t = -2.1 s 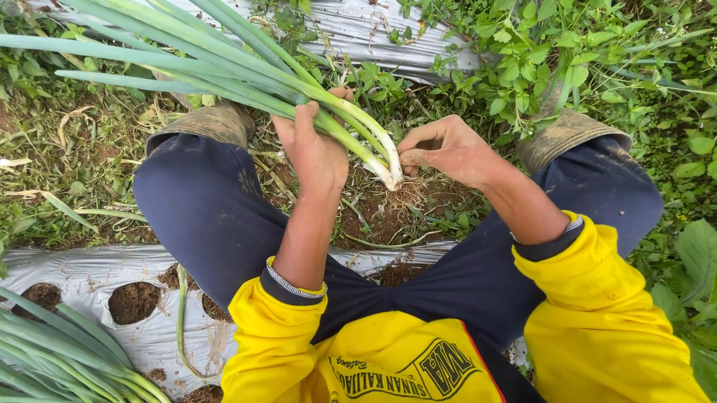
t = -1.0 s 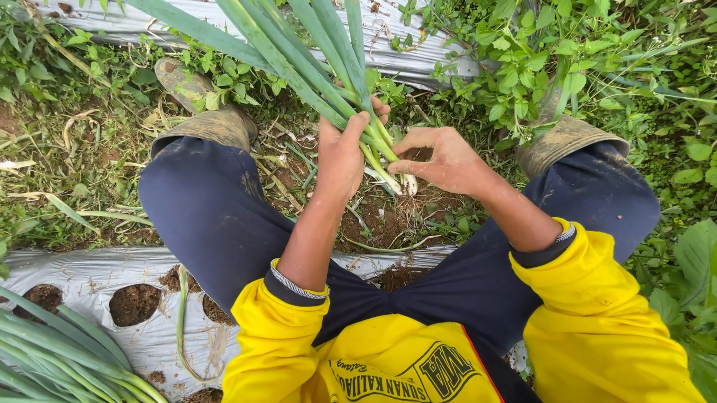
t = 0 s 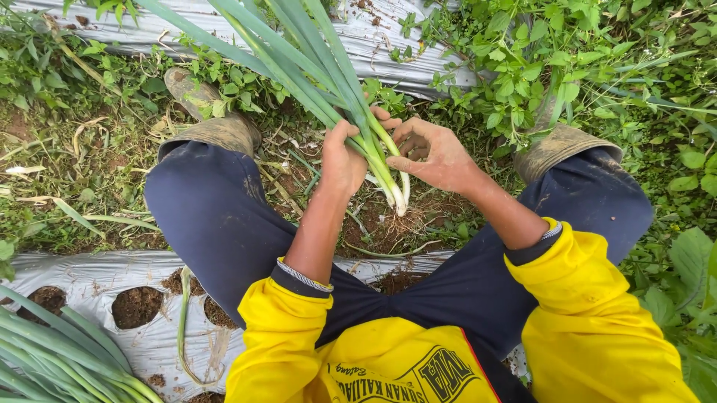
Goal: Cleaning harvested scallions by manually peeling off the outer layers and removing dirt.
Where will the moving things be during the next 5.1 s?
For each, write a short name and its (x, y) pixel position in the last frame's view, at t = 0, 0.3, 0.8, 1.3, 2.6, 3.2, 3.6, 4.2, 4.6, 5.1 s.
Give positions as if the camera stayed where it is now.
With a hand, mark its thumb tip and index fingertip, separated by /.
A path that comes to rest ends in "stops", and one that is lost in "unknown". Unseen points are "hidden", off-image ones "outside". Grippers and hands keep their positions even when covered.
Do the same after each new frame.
bunch of scallions: (334, 87) (346, 92) (357, 96) (356, 97) (358, 100) (354, 97) (349, 93) (345, 98) (315, 105) (311, 109)
left hand: (358, 129)/(370, 99) (365, 135)/(381, 105) (375, 134)/(381, 107) (364, 114)/(380, 116) (366, 115)/(367, 108) (351, 109)/(359, 102) (337, 108)/(346, 97) (368, 114)/(363, 99) (352, 121)/(348, 91) (340, 129)/(331, 75)
right hand: (390, 161)/(395, 143) (399, 144)/(400, 147) (399, 140)/(398, 141) (399, 137)/(393, 147) (396, 156)/(395, 148) (394, 159)/(396, 148) (396, 151)/(385, 148) (396, 153)/(383, 155) (436, 130)/(423, 138) (409, 142)/(404, 144)

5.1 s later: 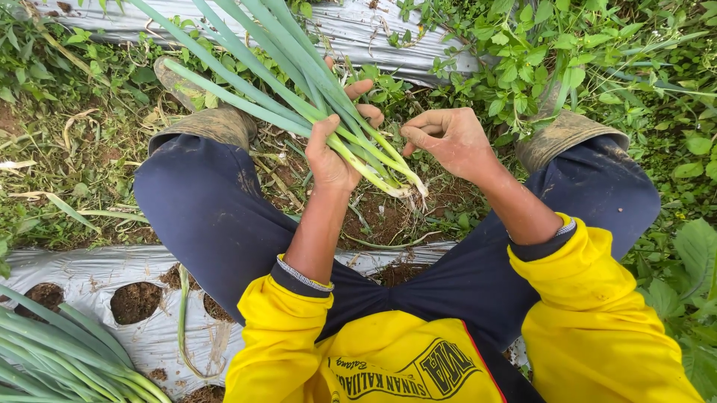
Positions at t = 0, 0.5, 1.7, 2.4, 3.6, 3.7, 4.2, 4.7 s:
bunch of scallions: (305, 98) (298, 98) (279, 99) (263, 99) (255, 88) (253, 90) (254, 91) (250, 107)
left hand: (335, 119)/(325, 63) (334, 120)/(322, 64) (333, 121)/(310, 69) (305, 113)/(281, 70) (368, 100)/(325, 74) (368, 105)/(309, 81) (355, 107)/(305, 87) (329, 94)/(288, 75)
right hand: (407, 133)/(402, 134) (402, 195)/(400, 173) (405, 148)/(403, 150) (399, 179)/(396, 163) (407, 126)/(413, 115) (404, 129)/(409, 119) (411, 126)/(409, 123) (421, 117)/(419, 119)

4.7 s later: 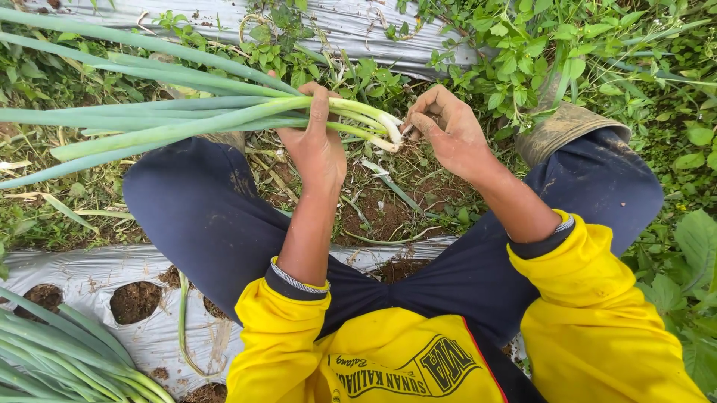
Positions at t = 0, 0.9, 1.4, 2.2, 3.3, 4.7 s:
bunch of scallions: (241, 106) (254, 104) (260, 105) (283, 76) (324, 80) (332, 89)
left hand: (321, 91)/(279, 73) (308, 129)/(298, 59) (314, 126)/(308, 59) (351, 103)/(331, 84) (369, 108)/(360, 93) (391, 111)/(345, 108)
right hand: (415, 113)/(414, 115) (391, 176)/(387, 164) (423, 122)/(421, 125) (384, 161)/(386, 136) (381, 145)/(383, 132) (394, 136)/(390, 135)

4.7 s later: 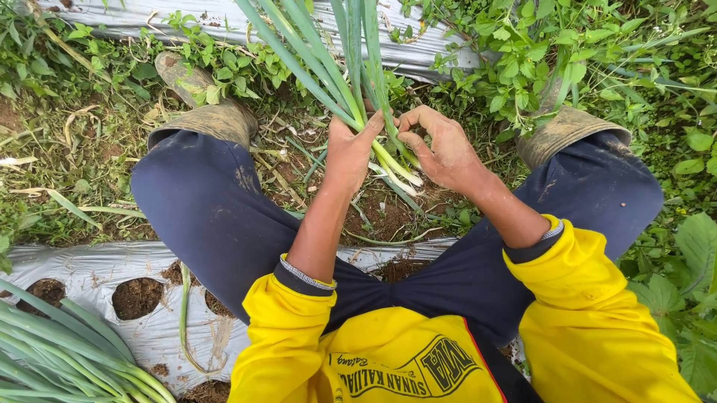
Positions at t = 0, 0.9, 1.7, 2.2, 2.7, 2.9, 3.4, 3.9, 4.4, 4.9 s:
bunch of scallions: (342, 84) (310, 82) (281, 91) (278, 96) (261, 117) (253, 137) (244, 128) (287, 88) stops
single long green scallion leaf: hidden (508, 66) (392, 122) stops
pale scrap of scallion skin: hidden hidden hidden hidden hidden (416, 116) (476, 76) hidden hidden hidden
left hand: (401, 107)/(353, 103) (357, 96)/(351, 95) (351, 111)/(340, 87) (358, 116)/(347, 91) (361, 127)/(357, 104) (355, 127)/(354, 109) (299, 120)/(314, 121) (350, 97)/(333, 86) (352, 99)/(332, 86) (345, 93)/(332, 83)
right hand: (402, 133)/(399, 131) (407, 131)/(407, 119) (393, 162)/(398, 137) (393, 151)/(393, 150) (403, 130)/(402, 133) (423, 112)/(417, 117) (487, 66)/(500, 62) (403, 151)/(402, 134) (404, 153)/(400, 142) (405, 144)/(401, 140)

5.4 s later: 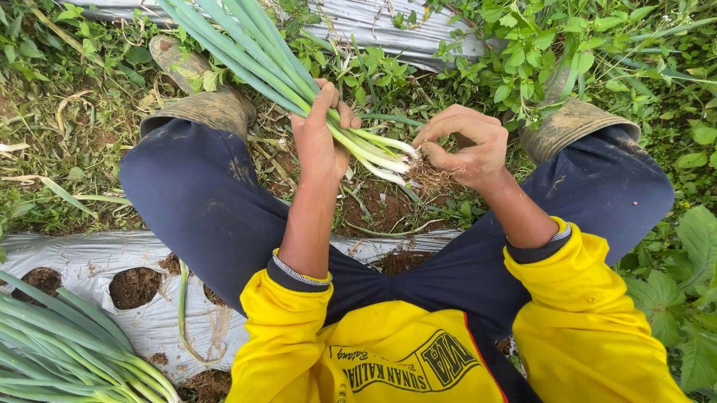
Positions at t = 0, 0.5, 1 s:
bunch of scallions: (282, 81) (280, 78) (295, 74)
left hand: (326, 86)/(321, 78) (336, 92)/(327, 74) (359, 104)/(350, 74)
right hand: (420, 142)/(424, 141) (411, 146)/(407, 138) (403, 169)/(402, 163)

